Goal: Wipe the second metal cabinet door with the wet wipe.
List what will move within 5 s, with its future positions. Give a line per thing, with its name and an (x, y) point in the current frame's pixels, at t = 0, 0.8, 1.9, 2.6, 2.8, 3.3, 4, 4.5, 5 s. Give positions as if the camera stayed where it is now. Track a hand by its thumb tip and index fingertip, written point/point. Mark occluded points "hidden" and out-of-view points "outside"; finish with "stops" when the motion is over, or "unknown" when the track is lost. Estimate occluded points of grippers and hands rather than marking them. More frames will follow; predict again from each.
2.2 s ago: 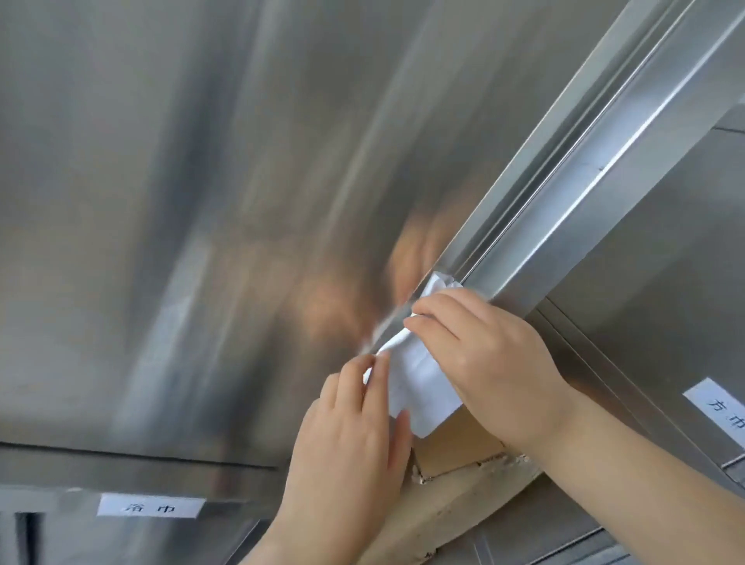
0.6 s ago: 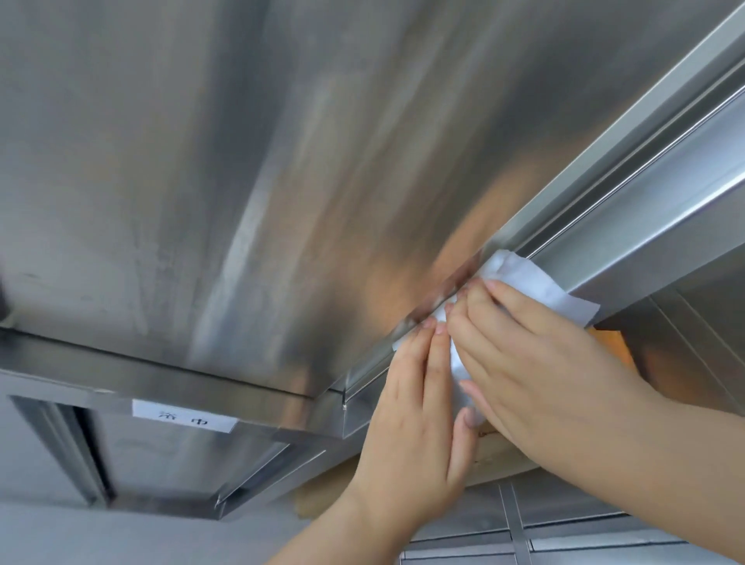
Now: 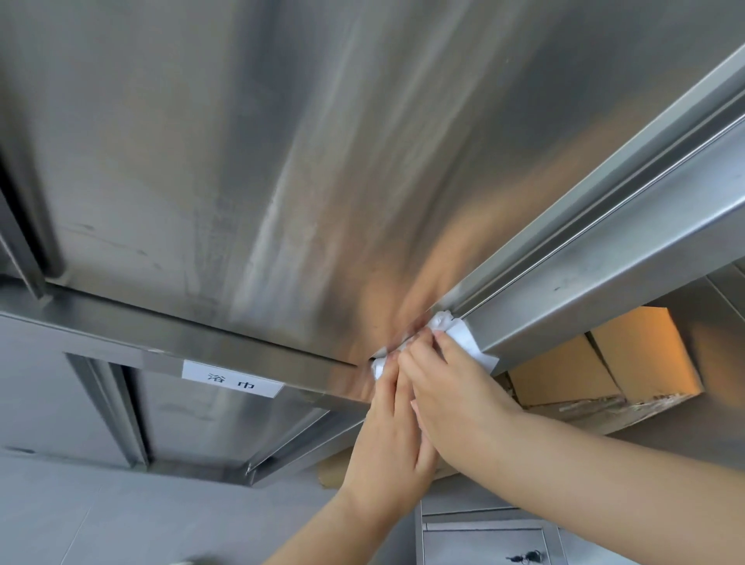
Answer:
white wet wipe: (448, 335) outside hidden outside outside (460, 363) (443, 372) outside hidden
left hand: (428, 402)/(429, 348) outside unknown
right hand: (422, 393)/(406, 348) outside unknown

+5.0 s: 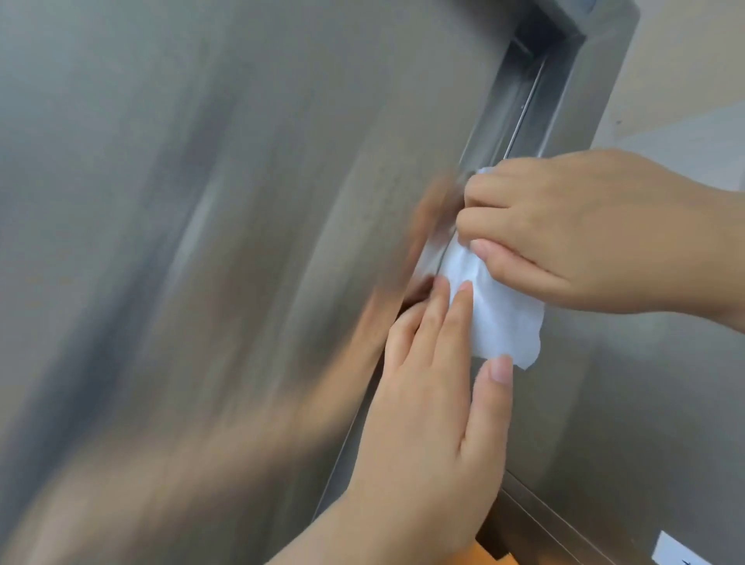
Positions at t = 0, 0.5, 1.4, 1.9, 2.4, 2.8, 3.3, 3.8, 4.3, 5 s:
white wet wipe: (489, 291) (532, 139) (516, 235) (494, 233) (495, 202) (417, 175) (431, 154) (434, 104) (359, 305) outside
left hand: (495, 361)/(472, 278) (572, 163)/(548, 116) (487, 203)/(510, 198) (502, 181)/(508, 166) (522, 115)/(551, 128) (479, 72)/(476, 129) (450, 132)/(467, 154) (491, 86)/(480, 92) (408, 279)/(399, 266) outside
right hand: (460, 238)/(452, 244) (525, 102)/(547, 111) (567, 206)/(547, 185) (543, 226)/(527, 203) (514, 254)/(532, 178) (422, 249)/(450, 194) (404, 187)/(473, 163) (427, 117)/(499, 107) (333, 335)/(409, 308) outside

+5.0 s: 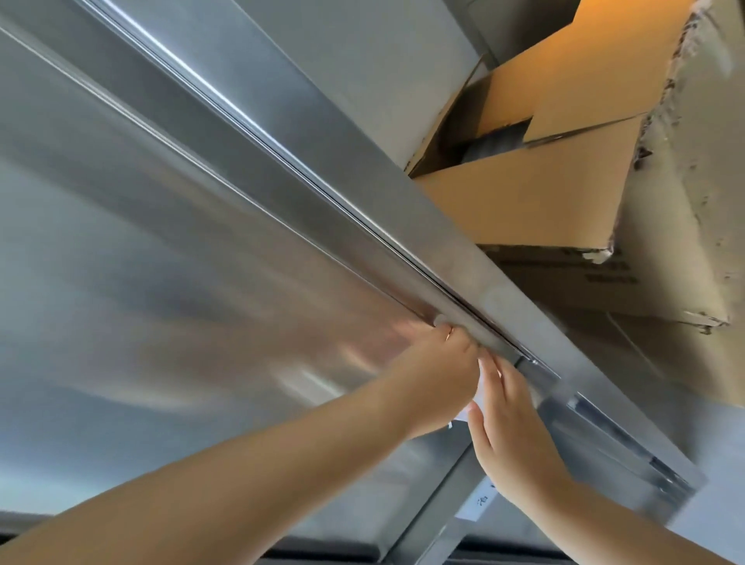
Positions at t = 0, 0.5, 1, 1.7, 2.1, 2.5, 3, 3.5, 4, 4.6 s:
white wet wipe: (477, 384) (488, 389) (435, 365) outside outside outside (224, 237) (479, 393) (478, 395) (109, 160)
left hand: (459, 386)/(464, 349) (458, 392)/(459, 371) (416, 352)/(425, 339) outside unknown
right hand: (472, 397)/(476, 349) (489, 394)/(489, 365) (425, 383)/(445, 325) outside/(42, 54) outside outside (246, 286)/(242, 201) (470, 401)/(477, 351) (464, 404)/(471, 351) (135, 246)/(111, 120)

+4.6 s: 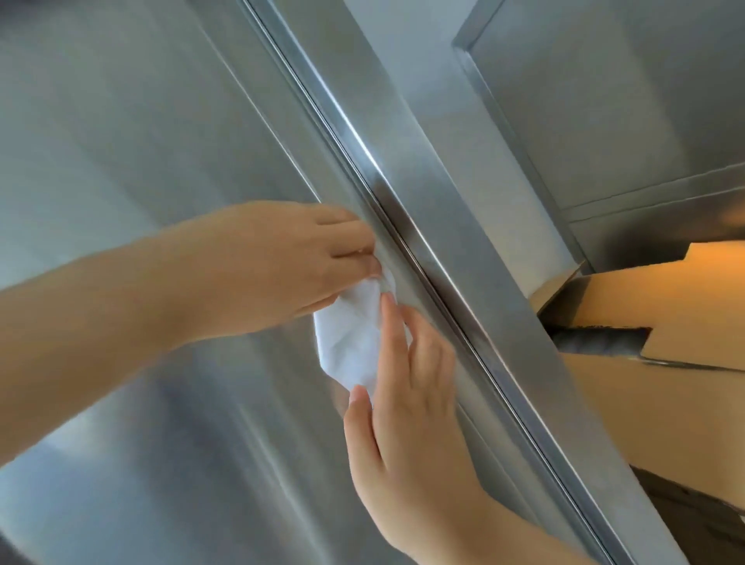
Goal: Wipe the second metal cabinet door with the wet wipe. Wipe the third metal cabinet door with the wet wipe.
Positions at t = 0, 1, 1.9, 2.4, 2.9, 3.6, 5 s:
white wet wipe: (355, 317) (311, 234) outside outside outside outside outside
left hand: (367, 284)/(378, 275) (303, 183)/(328, 184) outside outside outside outside outside
right hand: (359, 393)/(375, 295) (310, 279)/(330, 213) outside outside outside outside outside

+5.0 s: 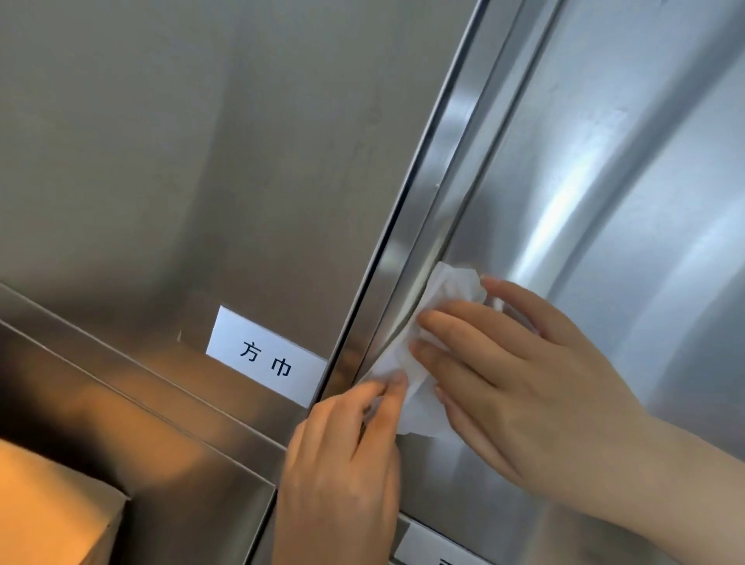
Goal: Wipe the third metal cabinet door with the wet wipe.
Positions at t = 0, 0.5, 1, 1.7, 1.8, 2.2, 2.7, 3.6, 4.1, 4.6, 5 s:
white wet wipe: (421, 350) (423, 347) (379, 433) (460, 263) (488, 210) outside outside (434, 336) (376, 422) (453, 300) (522, 78)
left hand: (389, 432)/(400, 382) (449, 440)/(413, 346) (426, 524)/(368, 442) (486, 363)/(448, 289) (512, 310)/(471, 240) (621, 97)/(569, 35) (627, 72)/outside (462, 435)/(430, 333) (427, 537)/(377, 434) (475, 384)/(436, 296) (592, 173)/(570, 57)
right hand: (444, 370)/(430, 341) (445, 338)/(425, 295) (397, 435)/(377, 392) (478, 244)/(459, 228) (499, 191)/(483, 177) outside outside (450, 333)/(425, 305) (399, 437)/(381, 404) (468, 279)/(453, 267) (535, 19)/(548, 56)

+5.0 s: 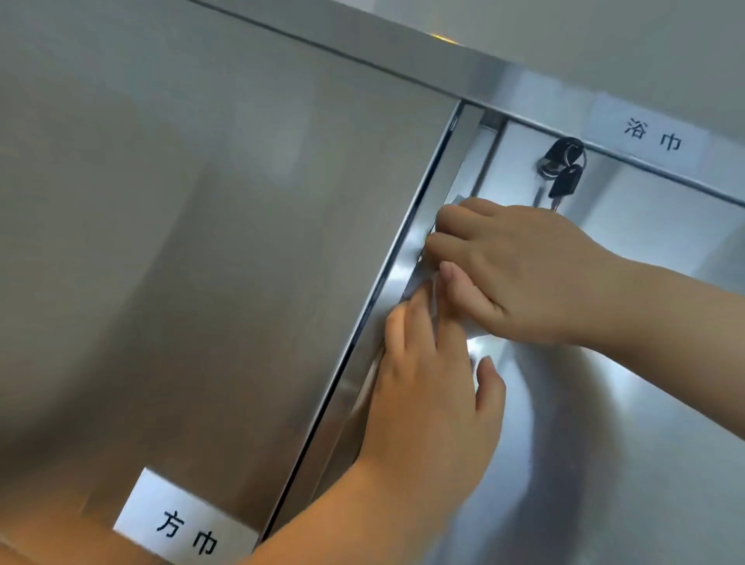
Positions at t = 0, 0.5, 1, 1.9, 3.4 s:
white wet wipe: (433, 285) (484, 182) (451, 265) outside (295, 454)
left hand: (487, 360)/(464, 274) (520, 250)/(500, 172) (483, 354)/(450, 261) outside (245, 436)/(265, 419)
right hand: (437, 260)/(450, 268) (496, 137)/(496, 164) (450, 228)/(451, 243) outside/(334, 546) outside/(315, 480)

